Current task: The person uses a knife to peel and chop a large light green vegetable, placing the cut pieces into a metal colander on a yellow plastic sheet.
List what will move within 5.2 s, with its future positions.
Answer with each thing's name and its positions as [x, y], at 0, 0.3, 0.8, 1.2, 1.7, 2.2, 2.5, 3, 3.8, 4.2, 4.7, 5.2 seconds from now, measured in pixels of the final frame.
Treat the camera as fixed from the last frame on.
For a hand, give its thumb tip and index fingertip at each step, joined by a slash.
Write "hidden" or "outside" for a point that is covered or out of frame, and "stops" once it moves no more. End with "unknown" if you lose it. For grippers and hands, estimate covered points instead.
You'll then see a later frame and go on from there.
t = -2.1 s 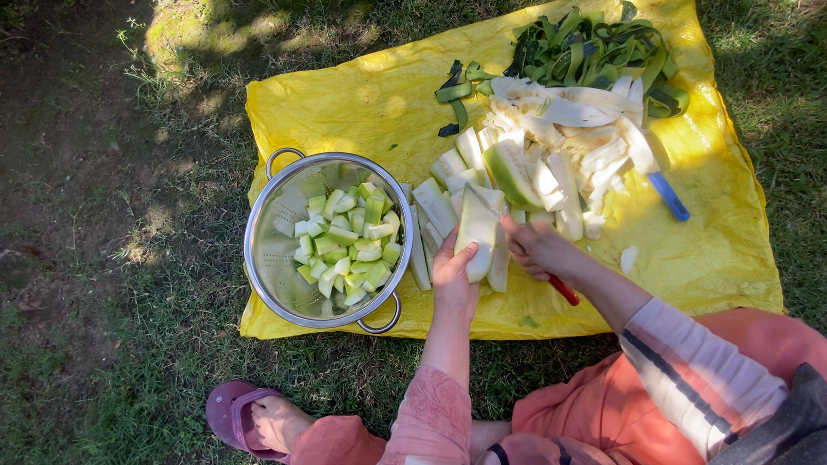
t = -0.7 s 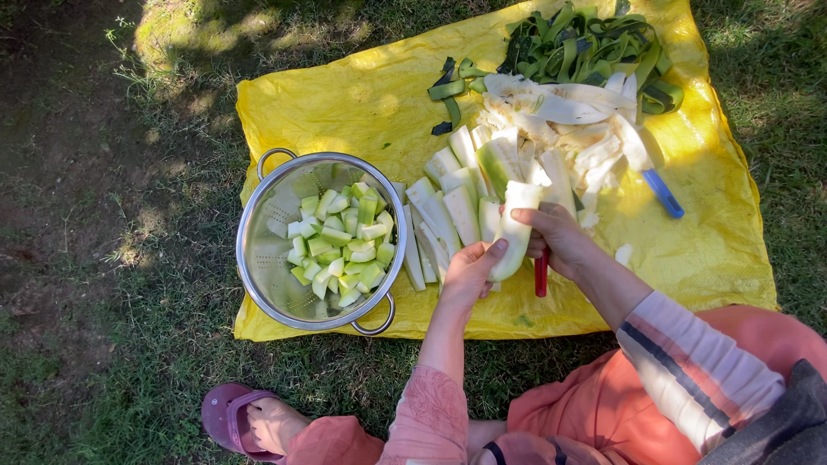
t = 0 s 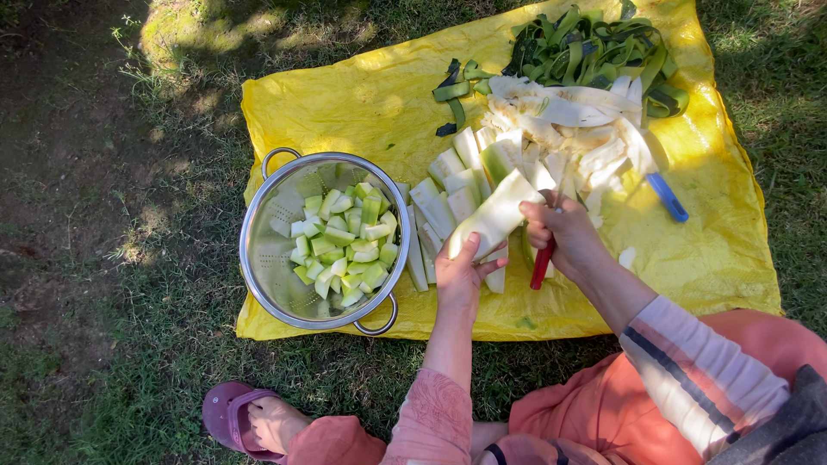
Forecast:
red-handled knife: [548, 235] [573, 191] [571, 195] [534, 222] [554, 203] [528, 215] [489, 229] [406, 238] [387, 234] [398, 226] [390, 232] [382, 243]
peeled pale green gourd piece: [494, 217] [492, 220] [508, 201] [471, 231] [485, 231] [470, 240] [450, 269] [383, 286] [377, 282] [369, 274] [376, 272] [379, 258]
left hand: [473, 234]/[480, 221] [472, 237]/[477, 226] [451, 232]/[453, 230] [471, 232]/[477, 227] [464, 242]/[455, 229] [454, 250]/[448, 239] [449, 276]/[448, 258] [361, 283]/[376, 257] [354, 291]/[366, 275] [345, 285]/[358, 258] [353, 274]/[360, 248] [331, 259]/[360, 233]
right hand: [523, 208]/[527, 203] [545, 188]/[545, 188] [536, 194]/[541, 197] [506, 229]/[507, 226] [522, 206]/[525, 207] [503, 221]/[507, 217] [468, 237]/[468, 229] [403, 297]/[414, 240] [404, 301]/[395, 241] [394, 289]/[401, 221] [387, 297]/[382, 217] [380, 317]/[388, 259]

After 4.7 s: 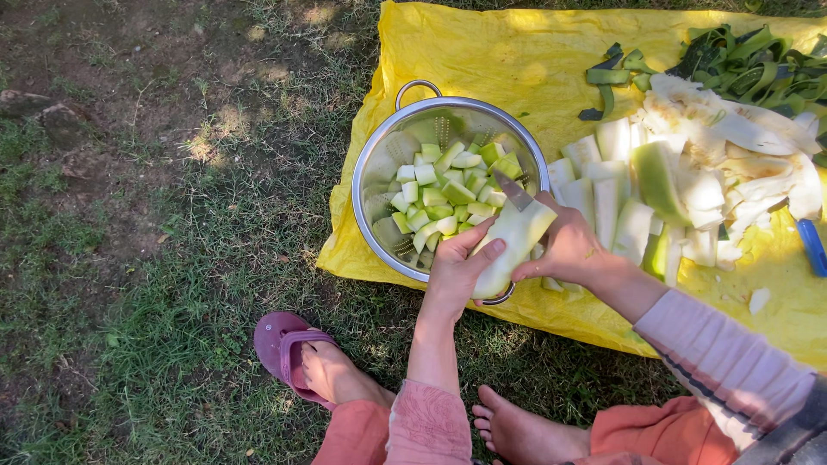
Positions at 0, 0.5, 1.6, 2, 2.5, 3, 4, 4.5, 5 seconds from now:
red-handled knife: [532, 211] [511, 220] [523, 257] [530, 227] [516, 218] [503, 221] [491, 226] [503, 242] [493, 231]
peeled pale green gourd piece: [510, 247] [511, 234] [463, 203] [470, 206] [461, 208] [477, 218] [471, 208] [488, 196] hidden
thin curved gourd strip: hidden hidden [459, 223] [459, 241] [441, 253] [447, 262] [451, 256] [452, 248] [443, 223]
left hand: [501, 242]/[501, 218] [472, 220]/[499, 203] [442, 200]/[437, 186] [451, 204]/[445, 197] [427, 220]/[431, 200] [436, 233]/[443, 205] [444, 218]/[452, 202] [430, 203]/[441, 198] [405, 211]/[418, 197]
right hand: [512, 276]/[522, 194] [497, 295]/[503, 239] [516, 225]/[520, 259] [502, 220]/[507, 213] [509, 209]/[504, 220] [479, 228]/[477, 211] [472, 217]/[465, 229] [492, 188]/[500, 228] [468, 252]/[475, 234]

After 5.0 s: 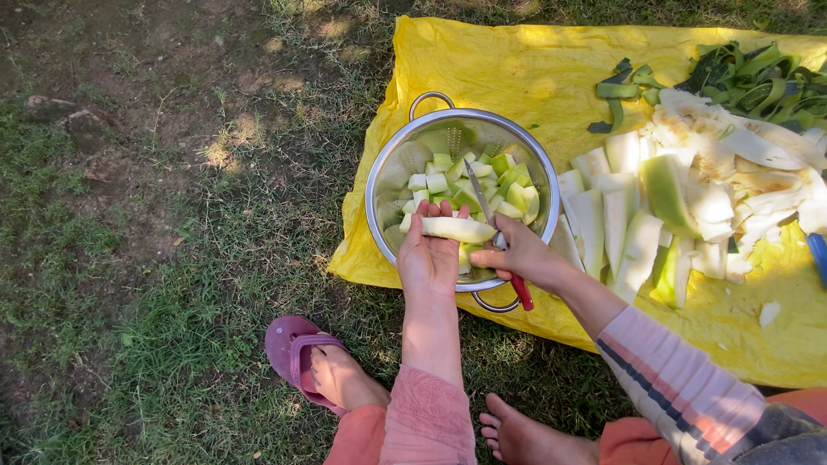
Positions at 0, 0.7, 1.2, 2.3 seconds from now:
red-handled knife: [499, 238] [505, 229] [500, 235] [510, 262]
thin curved gourd strip: [450, 229] [489, 215] [472, 218] [464, 225]
left hand: [412, 217]/[425, 203] [443, 216]/[449, 206] [442, 216]/[454, 212] [470, 214]/[451, 199]
right hand: [474, 258]/[481, 240] [495, 211]/[506, 245] [477, 226]/[475, 231] [497, 204]/[498, 243]

